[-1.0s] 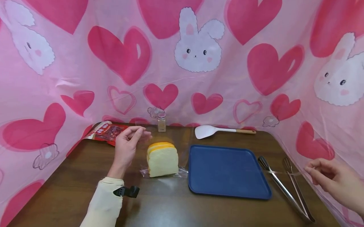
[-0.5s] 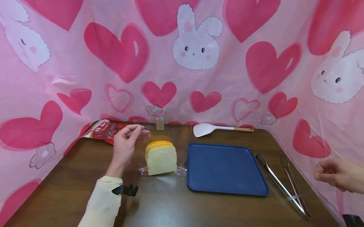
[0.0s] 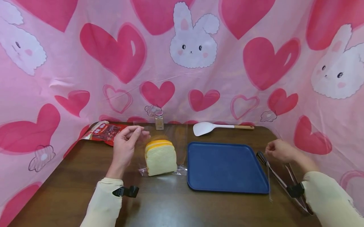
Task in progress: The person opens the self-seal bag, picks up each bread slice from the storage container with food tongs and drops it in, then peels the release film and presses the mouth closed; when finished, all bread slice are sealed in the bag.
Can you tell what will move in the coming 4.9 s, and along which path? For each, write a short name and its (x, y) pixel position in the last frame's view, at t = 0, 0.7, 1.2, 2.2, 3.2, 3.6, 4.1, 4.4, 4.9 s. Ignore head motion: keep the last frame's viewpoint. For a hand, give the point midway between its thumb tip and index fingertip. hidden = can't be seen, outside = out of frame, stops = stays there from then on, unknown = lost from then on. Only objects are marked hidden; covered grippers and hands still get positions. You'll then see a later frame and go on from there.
right hand: (269, 156) (260, 156) (255, 145) (182, 128) (186, 128) (188, 128) stops

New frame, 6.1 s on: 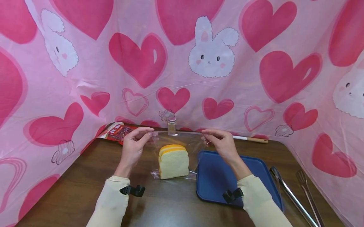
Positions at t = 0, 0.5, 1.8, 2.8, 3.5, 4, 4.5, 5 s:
right hand: (204, 133) (205, 136) (201, 121) (158, 140) (171, 140) (185, 141) (198, 142) (204, 143)

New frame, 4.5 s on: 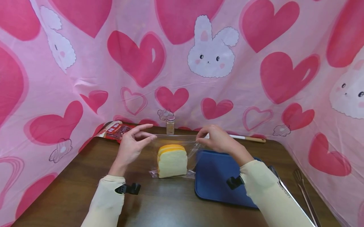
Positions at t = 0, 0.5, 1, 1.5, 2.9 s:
clear self-seal bag with bread slices: (173, 158) (172, 159) (172, 158) (172, 158) (168, 165)
left hand: (152, 132) (151, 132) (152, 134) (153, 154) (148, 155)
right hand: (197, 142) (203, 143) (204, 142) (201, 146) (192, 163)

